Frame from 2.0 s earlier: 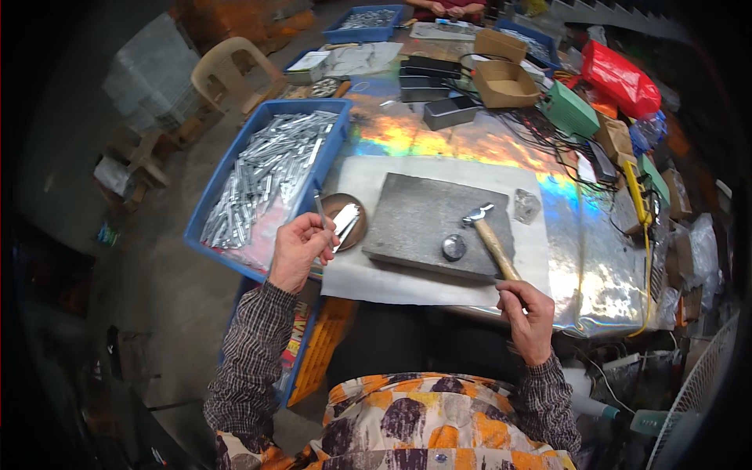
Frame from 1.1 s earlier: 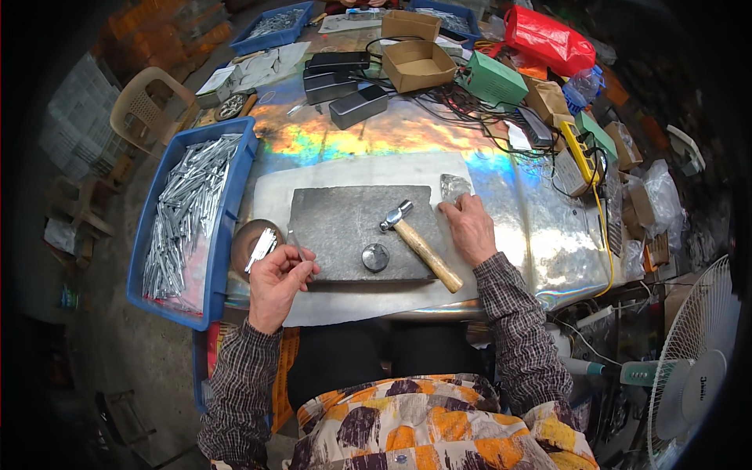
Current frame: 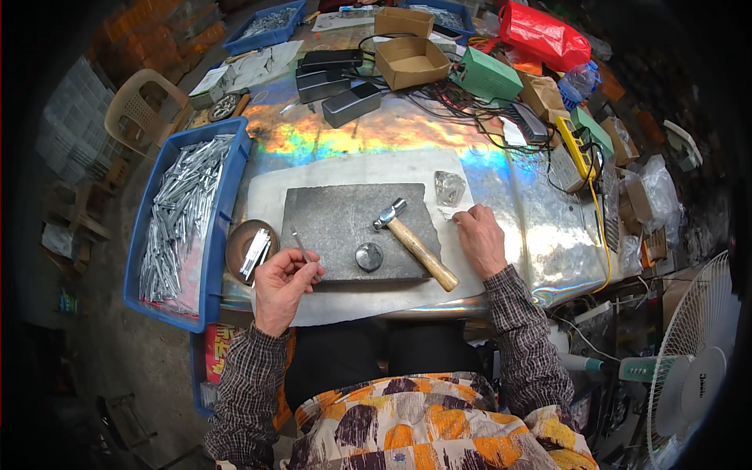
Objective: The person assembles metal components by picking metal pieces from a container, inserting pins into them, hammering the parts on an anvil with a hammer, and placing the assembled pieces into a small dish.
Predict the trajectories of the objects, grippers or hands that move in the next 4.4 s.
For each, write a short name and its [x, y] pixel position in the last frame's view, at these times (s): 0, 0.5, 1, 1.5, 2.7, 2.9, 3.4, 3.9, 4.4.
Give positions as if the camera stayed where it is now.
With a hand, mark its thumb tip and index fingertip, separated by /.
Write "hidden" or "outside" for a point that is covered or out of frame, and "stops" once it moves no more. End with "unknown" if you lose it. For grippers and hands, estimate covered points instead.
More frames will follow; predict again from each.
slim silver metal piece: [303, 250] [303, 251] [303, 249] [302, 248] [347, 284] stops
left hand: [312, 264]/[315, 257] [315, 264]/[316, 258] [314, 263]/[316, 258] [314, 262]/[318, 253] [354, 291]/[360, 280] stops
right hand: [463, 225]/[457, 217] [460, 236]/[453, 226] [462, 229]/[459, 223] [454, 232]/[454, 232] [396, 303]/[393, 299] [392, 305]/[391, 301] [390, 305]/[392, 304] [390, 301]/[391, 302] [389, 297]/[391, 295]

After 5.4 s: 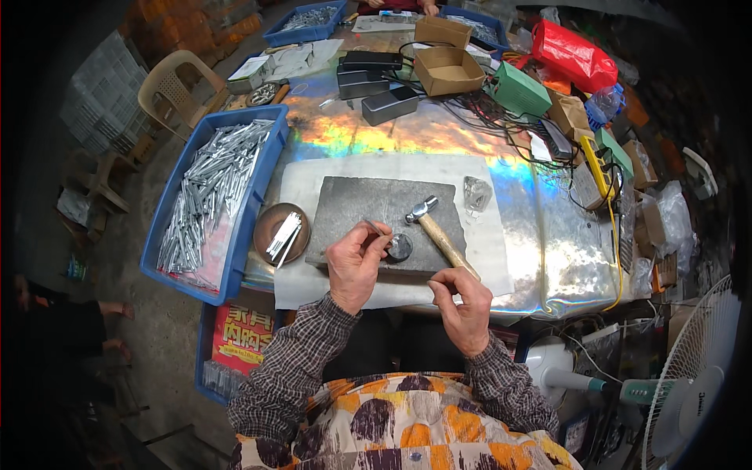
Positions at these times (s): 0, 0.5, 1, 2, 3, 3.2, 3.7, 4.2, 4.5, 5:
ball-peen hammer with wooden handle: [441, 239] [441, 239] [441, 239] [438, 239] [495, 269] [471, 247] [476, 239] [456, 236] [447, 240] [441, 247]
slim silver metal piece: [380, 233] [386, 237] [391, 243] [401, 254] [406, 252] [408, 251] [403, 250] [353, 240] [338, 247] [392, 285]
left hand: [385, 238]/[387, 233] [389, 239]/[390, 232] [393, 243]/[393, 234] [391, 243]/[393, 233] [395, 240]/[393, 235] [394, 241]/[393, 236] [391, 240]/[391, 233] [358, 232]/[362, 232] [345, 240]/[350, 239] [388, 284]/[390, 277]
right hand: [434, 282]/[437, 279] [434, 281]/[436, 278] [392, 238]/[392, 225] [431, 271]/[436, 245] [478, 295]/[486, 277] [484, 290]/[488, 271] [481, 279]/[486, 267] [470, 263]/[475, 243] [461, 267]/[469, 245] [406, 303]/[400, 271]

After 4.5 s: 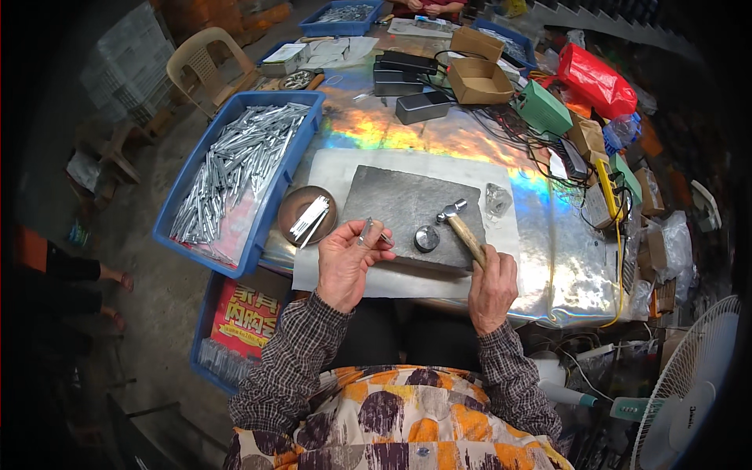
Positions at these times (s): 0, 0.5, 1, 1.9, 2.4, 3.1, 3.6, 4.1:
slim silver metal piece: [367, 231] [415, 274] [422, 290] [318, 221] hidden hidden hidden hidden
slim silver metal piece: hidden hidden hidden hidden hidden hidden [228, 194] [290, 207]
left hand: [375, 225]/[379, 225] [410, 273]/[413, 266] [421, 293]/[422, 274] [309, 233]/[307, 227] [292, 223]/[292, 220] [223, 225]/[218, 221] [235, 214]/[232, 217] [294, 230]/[286, 216]
right hand: [477, 266]/[487, 245] [427, 292]/[428, 258] [423, 289]/[427, 285] [430, 297]/[427, 289] [436, 295]/[432, 291] [428, 294]/[425, 292] [433, 299]/[429, 296] [462, 287]/[460, 282]

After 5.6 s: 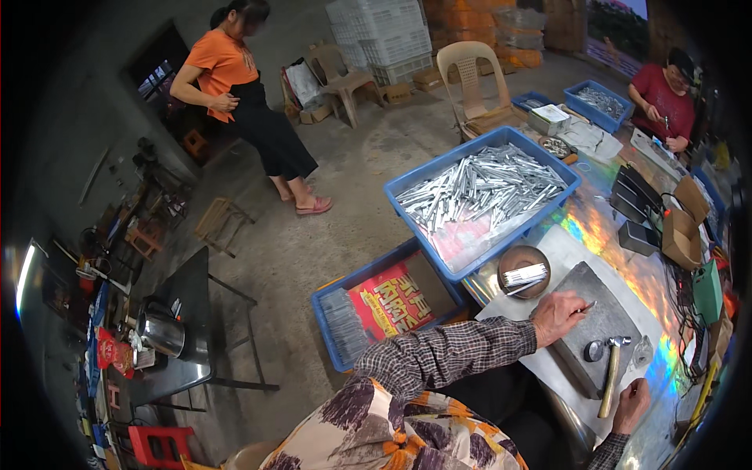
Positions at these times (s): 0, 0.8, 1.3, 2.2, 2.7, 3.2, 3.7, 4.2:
slim silver metal piece: [586, 307] [587, 311] [592, 334] [588, 350] [588, 352] [583, 356] stops
left hand: [579, 315]/[579, 308] [582, 329]/[583, 326] [591, 354]/[594, 350] [590, 366]/[592, 364] [590, 369]/[592, 366] [588, 370]/[591, 370] stops
right hand: [631, 388]/[633, 390] [629, 395]/[629, 394] [605, 395]/[607, 390] [587, 390]/[593, 388] [586, 389]/[592, 388] [590, 388]/[594, 395] [592, 389]/[597, 392] [591, 391]/[586, 394]

